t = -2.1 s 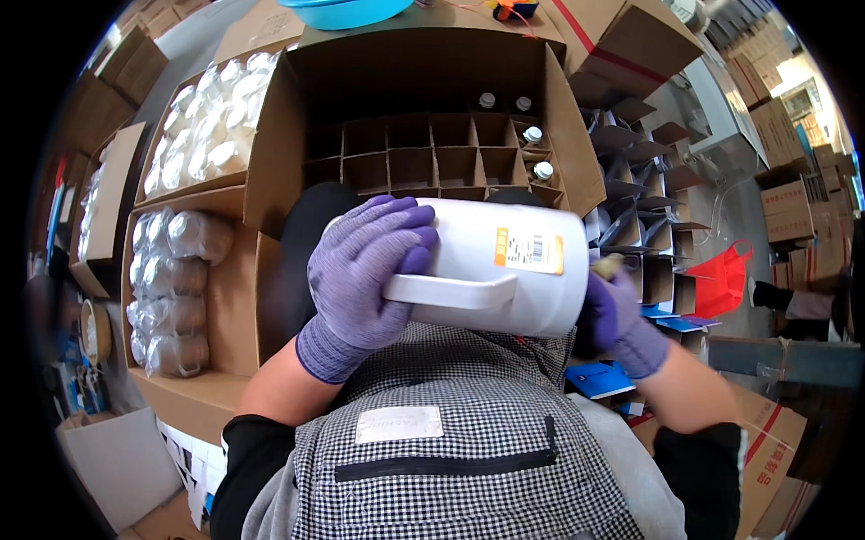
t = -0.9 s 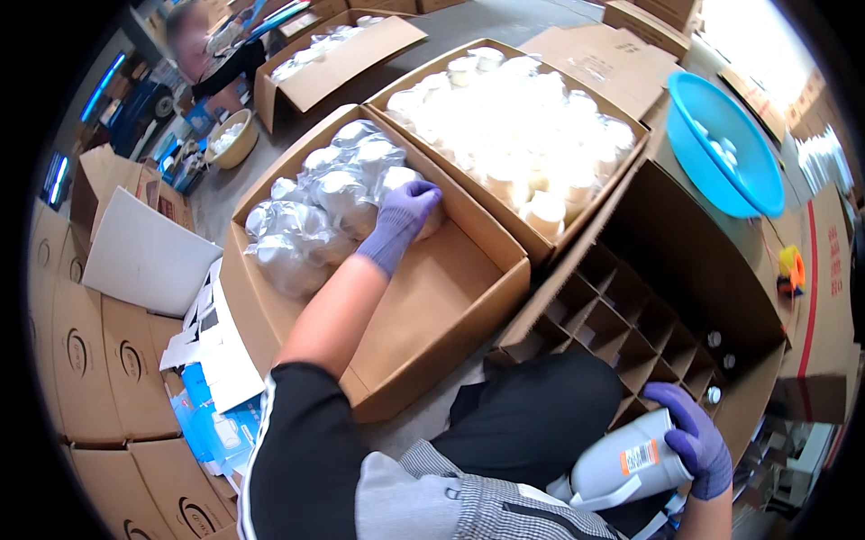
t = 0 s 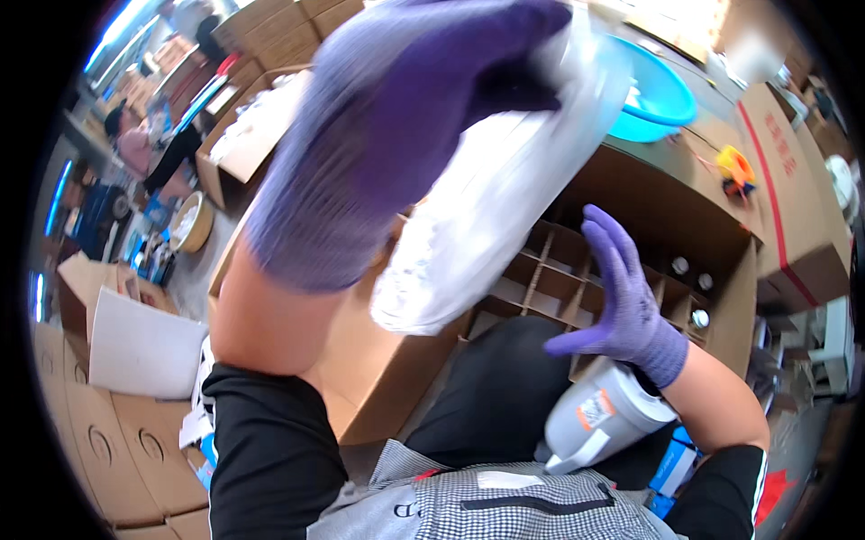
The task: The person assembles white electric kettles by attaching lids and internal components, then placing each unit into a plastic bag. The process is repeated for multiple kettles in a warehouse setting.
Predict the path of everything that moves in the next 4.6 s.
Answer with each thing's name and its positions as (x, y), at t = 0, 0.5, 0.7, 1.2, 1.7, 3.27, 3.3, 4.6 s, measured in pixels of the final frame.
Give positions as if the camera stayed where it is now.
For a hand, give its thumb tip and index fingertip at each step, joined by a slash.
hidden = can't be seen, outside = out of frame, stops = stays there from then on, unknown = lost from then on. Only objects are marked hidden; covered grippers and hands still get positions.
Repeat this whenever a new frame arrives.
grey kettle with handle: (601, 416) (601, 416) (601, 416) (601, 416) (583, 465) (360, 353) (361, 357) (345, 360)
clear plastic bag: (487, 202) (673, 254) (670, 299) (648, 350) (556, 490) (358, 351) (359, 354) (346, 365)
left hand: (508, 94)/(531, 42) (640, 271)/(641, 221) (620, 320)/(618, 307) (557, 440)/(579, 422) (465, 475)/(477, 455) (362, 339)/(348, 314) (363, 346)/(348, 321) (353, 213)/(334, 165)
right hand: (553, 342)/(584, 223) (673, 258)/(673, 238) (681, 326)/(689, 316) (644, 461)/(651, 449) outside/(577, 533) (575, 440)/(576, 425) (574, 438)/(574, 425) (604, 395)/(605, 354)

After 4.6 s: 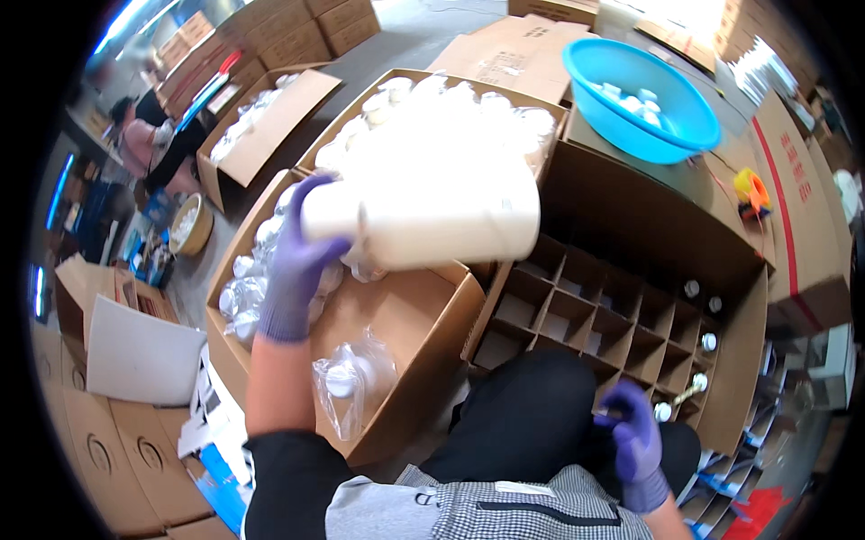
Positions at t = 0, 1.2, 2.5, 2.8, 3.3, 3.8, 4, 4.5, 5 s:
cream-white kettle body: (439, 216) (544, 526) (536, 469) (598, 510) (590, 516) outside outside outside outside
white cup lid: (331, 216) (549, 277) stops
white round kettle base with black center: (530, 211) (562, 533) (660, 469) (645, 487) (610, 522) outside outside outside outside
left hand: (364, 240)/(342, 183) (545, 445)/(559, 439) (574, 482)/(593, 473) (601, 508)/(622, 498) (587, 533)/(615, 523) outside outside outside outside
right hand: (618, 432)/(620, 387) outside/(608, 535) (688, 475)/(670, 454) outside/(610, 504) (602, 520)/(617, 487) outside/(594, 530) outside/(596, 519) outside/(591, 523) outside

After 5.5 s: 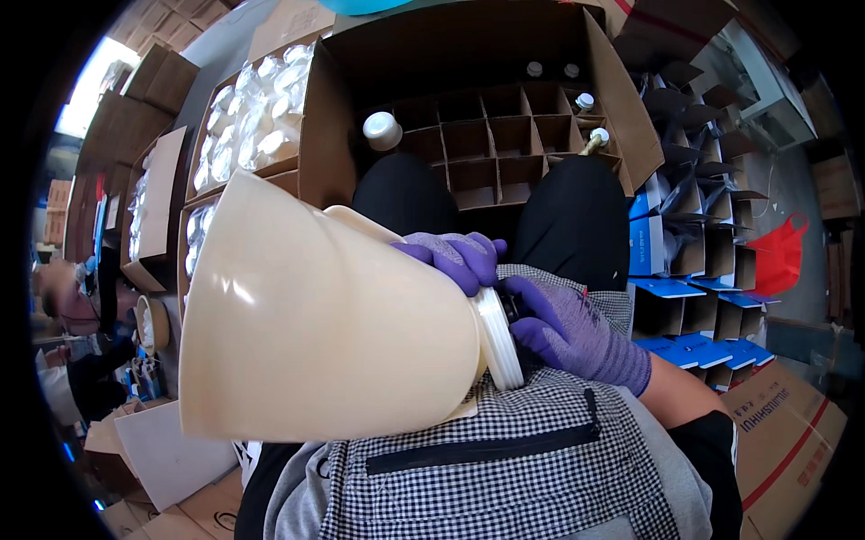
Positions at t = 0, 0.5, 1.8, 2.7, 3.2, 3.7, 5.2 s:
cream-white kettle body: (331, 317) (338, 335) (341, 322) (288, 270) (293, 271) (333, 220) (614, 303)
white round kettle base with black center: (499, 337) (517, 346) (512, 340) (495, 155) stops
silvered glass liner with white stopper: (534, 70) (534, 70) (534, 70) (533, 59) (532, 52) (488, 228) (631, 304)
left hand: (394, 341)/(439, 291) (404, 342)/(447, 303) (420, 331)/(449, 298) (312, 231)/(320, 251) (337, 210)/(347, 225) (370, 129)/(388, 137) (629, 365)/(636, 194)
right hand: (506, 327)/(500, 297) (518, 337)/(493, 290) (518, 336)/(504, 294) (526, 78)/(530, 74) (548, 53)/(558, 38) (553, 293)/(551, 251) (615, 261)/(614, 212)

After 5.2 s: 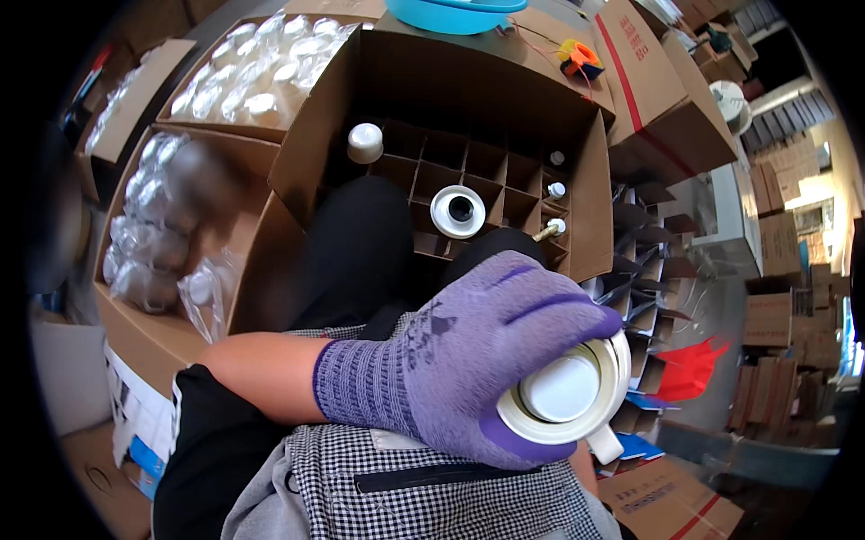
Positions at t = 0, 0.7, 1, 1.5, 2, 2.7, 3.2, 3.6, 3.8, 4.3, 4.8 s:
cream-white kettle body: (565, 387) (561, 346) (550, 338) (541, 340) (495, 260) (351, 238) (426, 301) (468, 350) (461, 358) (423, 391) (480, 304)
white cup lid: (365, 142) (365, 142) (365, 142) (481, 285) hidden hidden hidden (350, 338) (336, 327) (317, 338) (339, 339)
white round kettle base with black center: (458, 211) (458, 211) (458, 211) (458, 211) (458, 211) (493, 209) (537, 328) (561, 367) (569, 377) (527, 432) (565, 330)
silvered glass liner with white stopper: (560, 386) (539, 307) (527, 288) hidden hidden (353, 182) hidden hidden hidden hidden hidden
left hand: (561, 438)/(614, 309) (474, 201)/(484, 151) (379, 151)/(361, 123) (494, 242)/(537, 189) (460, 258)/(476, 190) (261, 189)/(304, 198) (362, 236)/(388, 235) (434, 283)/(441, 278) (417, 310)/(434, 292) (435, 306)/(442, 298) (441, 243)/(438, 229)
right hand: (540, 340)/(552, 297) (565, 350)/(569, 322) (560, 341)/(558, 316) (550, 328)/(544, 305) (502, 290)/(499, 249) (522, 196)/(501, 174) (508, 344)/(571, 292) (517, 455)/(583, 291) (517, 464)/(556, 312) (507, 494)/(488, 477) (511, 342)/(563, 248)

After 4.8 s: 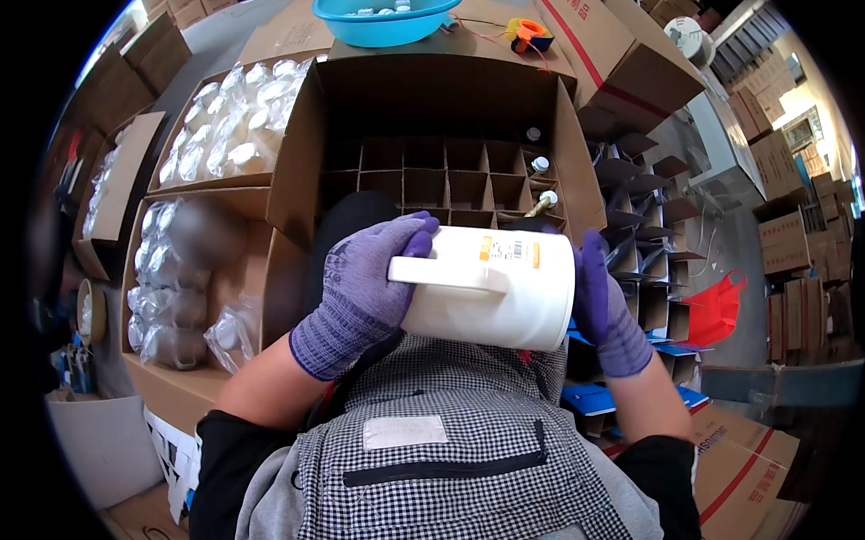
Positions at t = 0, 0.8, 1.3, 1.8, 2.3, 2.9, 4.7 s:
cream-white kettle body: (480, 286) (481, 325) (462, 302) (453, 321) (477, 321) (475, 359) (448, 217)
white cup lid: (357, 341) (385, 339) (383, 339) (381, 339) (380, 339) hidden (420, 294)
white round kettle base with black center: (568, 293) (567, 320) (515, 298) (510, 315) (563, 306) (541, 366) (460, 171)
brass-colored pronged wrench: (538, 208) (538, 208) (538, 208) (552, 199) (603, 327) (596, 376) hidden
left hand: (428, 237)/(426, 227) (446, 255)/(460, 275) (415, 252)/(428, 265) (432, 243)/(447, 257) (454, 254)/(463, 257) (457, 259)/(468, 276) (376, 288)/(392, 274)
right hand: (519, 316)/(548, 218) (537, 400)/(542, 258) (530, 219)/(544, 170) (543, 199)/(545, 189) (586, 337)/(578, 311) (587, 380)/(581, 363) (492, 175)/(478, 151)

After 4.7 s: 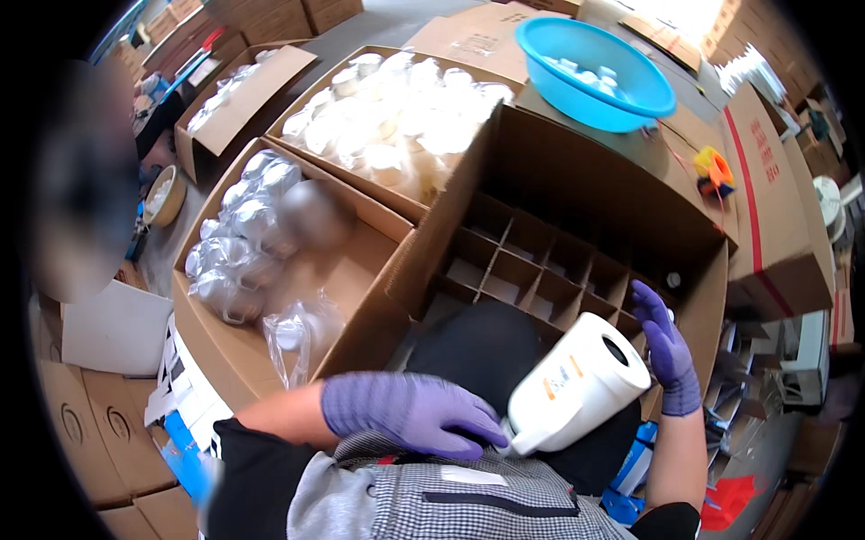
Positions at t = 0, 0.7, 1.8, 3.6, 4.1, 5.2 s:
cream-white kettle body: (577, 386) (572, 401) (574, 402) (670, 476) hidden hidden
white cup lid: (510, 437) hidden (514, 473) hidden hidden hidden
white round kettle base with black center: (615, 351) (612, 374) (613, 340) hidden hidden hidden
clear plastic bag: (385, 162) (391, 159) (661, 273) (674, 478) hidden hidden
cream-white kettle body: (392, 169) (392, 169) (392, 169) (392, 169) (392, 169) (643, 328)
white cup lid: (383, 158) (383, 158) (383, 158) (383, 158) (383, 158) (525, 258)
left hand: (480, 444)/(500, 431) (387, 131)/(387, 134) (622, 280)/(616, 272) (427, 401)/(450, 379) (364, 173)/(351, 159) (530, 252)/(515, 223)
right hand: (632, 341)/(629, 299) (569, 338)/(558, 330) (649, 321)/(656, 301) (668, 492)/(666, 492) (696, 462)/(706, 450) (663, 408)/(733, 312)

